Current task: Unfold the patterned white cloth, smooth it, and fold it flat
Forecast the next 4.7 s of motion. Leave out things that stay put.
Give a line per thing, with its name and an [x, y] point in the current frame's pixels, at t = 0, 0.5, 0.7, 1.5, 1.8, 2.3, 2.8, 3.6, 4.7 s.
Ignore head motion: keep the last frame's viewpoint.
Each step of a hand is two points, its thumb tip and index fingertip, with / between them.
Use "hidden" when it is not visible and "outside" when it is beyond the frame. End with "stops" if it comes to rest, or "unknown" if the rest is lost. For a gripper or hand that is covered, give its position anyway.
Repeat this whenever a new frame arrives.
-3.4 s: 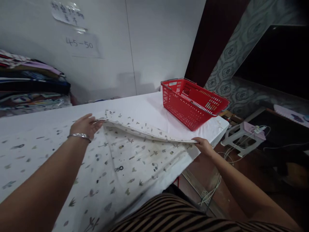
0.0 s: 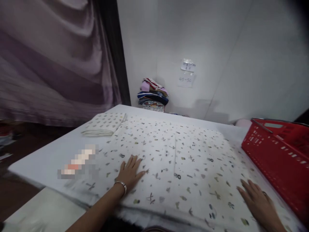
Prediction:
white cloth with small plant pattern: [171, 164] [171, 161] [170, 162] [172, 157] [173, 156] [174, 155] [173, 156] [170, 156] [171, 160]
left hand: [145, 171]/[144, 159] [123, 171]/[120, 161] [118, 170]/[115, 160] [120, 134]/[120, 135] [122, 129]/[122, 130] [120, 128]/[120, 129] [121, 129]/[119, 129] [136, 144]/[134, 138] [137, 155]/[135, 146]

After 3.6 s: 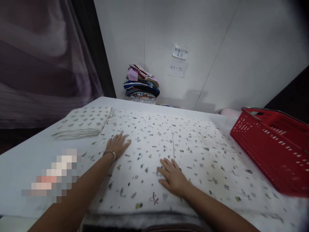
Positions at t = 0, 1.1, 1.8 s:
left hand: [129, 143]/[126, 136] [132, 155]/[128, 145] [145, 158]/[142, 147]
right hand: [161, 182]/[158, 169] [186, 188]/[184, 171] [243, 184]/[241, 175]

